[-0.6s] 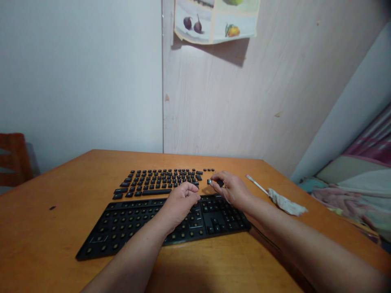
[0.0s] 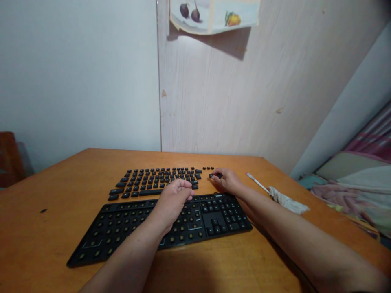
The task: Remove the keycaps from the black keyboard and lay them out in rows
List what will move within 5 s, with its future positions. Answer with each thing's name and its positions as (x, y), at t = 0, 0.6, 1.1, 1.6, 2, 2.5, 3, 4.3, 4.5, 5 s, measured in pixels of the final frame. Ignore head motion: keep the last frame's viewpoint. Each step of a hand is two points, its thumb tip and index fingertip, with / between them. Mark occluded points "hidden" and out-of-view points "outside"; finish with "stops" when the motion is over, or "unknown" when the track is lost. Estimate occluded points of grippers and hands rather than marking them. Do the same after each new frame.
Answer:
wire keycap puller with black handle: (219, 175) (215, 172) (213, 171) (213, 171) (213, 172) (212, 171) (212, 171) (222, 191) (220, 192) (218, 195)
right hand: (214, 178)/(212, 177) (210, 174)/(209, 173) (208, 173)/(208, 172) (208, 173)/(207, 172) (208, 173)/(207, 172) (208, 173)/(207, 171) (208, 173)/(207, 171) (209, 192)/(217, 200) (207, 193)/(214, 201) (206, 197)/(212, 201)

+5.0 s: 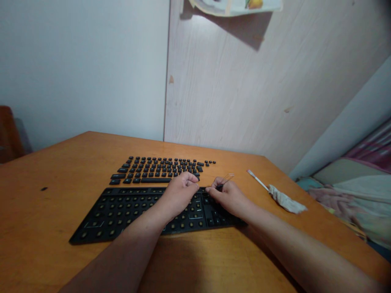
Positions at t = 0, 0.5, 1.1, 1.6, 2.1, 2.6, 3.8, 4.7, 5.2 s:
wire keycap puller with black handle: (219, 188) (224, 187) (228, 183) (214, 191) (212, 191) (221, 179) (223, 172) (218, 166) (217, 166)
small black keycap: hidden hidden (211, 195) (204, 189) (203, 188) (207, 183) (212, 170) (213, 164) (211, 164)
right hand: (207, 189)/(213, 193) (212, 187)/(219, 194) (217, 180)/(217, 186) (206, 195)/(210, 191) (210, 195)/(207, 192) (207, 181)/(213, 180) (216, 175)/(214, 171) (214, 167)/(212, 165) (214, 167)/(211, 165)

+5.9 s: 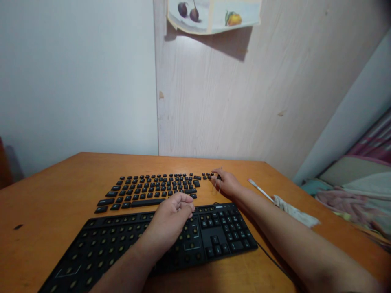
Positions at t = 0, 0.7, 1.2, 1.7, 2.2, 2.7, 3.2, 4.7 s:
wire keycap puller with black handle: (219, 177) (236, 188) (227, 201) (222, 203) (220, 205) (220, 203) (224, 201) (218, 213)
small black keycap: hidden hidden hidden hidden hidden hidden (215, 216) (199, 210)
left hand: (195, 205)/(194, 204) (196, 207)/(196, 204) (196, 209)/(196, 206) (197, 210)/(196, 207) (198, 210)/(197, 208) (200, 211)/(200, 210) (201, 215)/(203, 215) (198, 214)/(200, 207)
right hand: (213, 178)/(212, 174) (223, 191)/(225, 192) (215, 206)/(219, 209) (214, 208)/(216, 216) (213, 209)/(216, 216) (212, 206)/(214, 213) (216, 204)/(221, 214) (208, 214)/(204, 207)

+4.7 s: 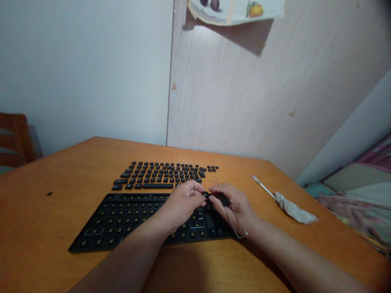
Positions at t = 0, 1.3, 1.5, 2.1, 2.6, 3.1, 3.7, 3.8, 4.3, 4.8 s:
wire keycap puller with black handle: (222, 199) (226, 170) (225, 171) (224, 170) (227, 170) (237, 170) (229, 194) (227, 196) (220, 198) (218, 198)
small black keycap: (206, 195) (220, 170) stops
left hand: (204, 198)/(205, 193) (200, 186)/(197, 185) (200, 186)/(196, 185) (200, 187)/(197, 187) (200, 187)/(197, 187) (200, 189)/(198, 188) (201, 190)/(199, 189) stops
right hand: (213, 199)/(209, 193) (221, 172)/(221, 170) (220, 172)/(220, 170) (220, 171)/(219, 169) (222, 169)/(221, 168) (228, 169)/(230, 173) (216, 193)/(221, 203) (213, 195)/(219, 204) (208, 198)/(213, 206) (207, 199)/(213, 208)

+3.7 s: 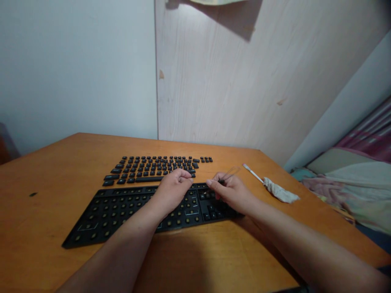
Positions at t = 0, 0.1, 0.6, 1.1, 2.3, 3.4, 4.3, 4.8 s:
wire keycap puller with black handle: (221, 181) (219, 184) (213, 186) (211, 186) (220, 180) (209, 191) (213, 165) (211, 166)
small black keycap: (202, 196) (202, 196) (202, 196) (202, 196) (202, 196) (197, 186) (205, 164) (204, 165)
left hand: (194, 180)/(192, 179) (194, 180)/(192, 179) (194, 180)/(194, 179) (194, 181)/(194, 181) (195, 192)/(198, 190) (198, 188)/(197, 181) (192, 175)/(188, 173) (193, 177)/(190, 175)
right hand: (208, 182)/(213, 190) (206, 183)/(211, 192) (201, 188)/(206, 195) (201, 188)/(206, 196) (207, 180)/(214, 189) (203, 193)/(199, 186) (208, 166)/(206, 165) (206, 167)/(204, 165)

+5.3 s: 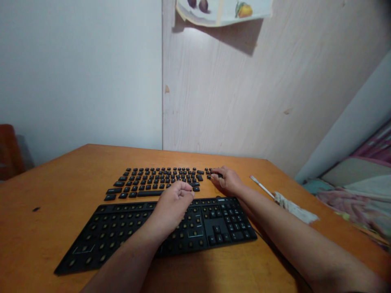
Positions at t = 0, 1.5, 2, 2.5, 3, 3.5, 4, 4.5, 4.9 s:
wire keycap puller with black handle: (219, 176) (227, 205) (224, 204) (228, 203) (233, 200) (226, 206) (217, 208) (227, 179) (223, 177)
small black keycap: (213, 214) (213, 214) (213, 214) (213, 214) (211, 204) (205, 203) (203, 202) (217, 177) (215, 176)
left hand: (196, 192)/(193, 191) (198, 196)/(197, 194) (198, 197)/(197, 196) (201, 205)/(200, 202) (211, 211)/(211, 203) (204, 209)/(205, 202) (203, 207)/(203, 198) (198, 196)/(196, 189) (199, 194)/(196, 192)
right hand: (214, 176)/(212, 173) (216, 213)/(214, 214) (209, 207)/(214, 213) (216, 202)/(222, 210) (219, 196)/(224, 206) (215, 204)/(208, 199) (210, 210)/(204, 203) (220, 181)/(217, 178) (217, 178)/(215, 176)

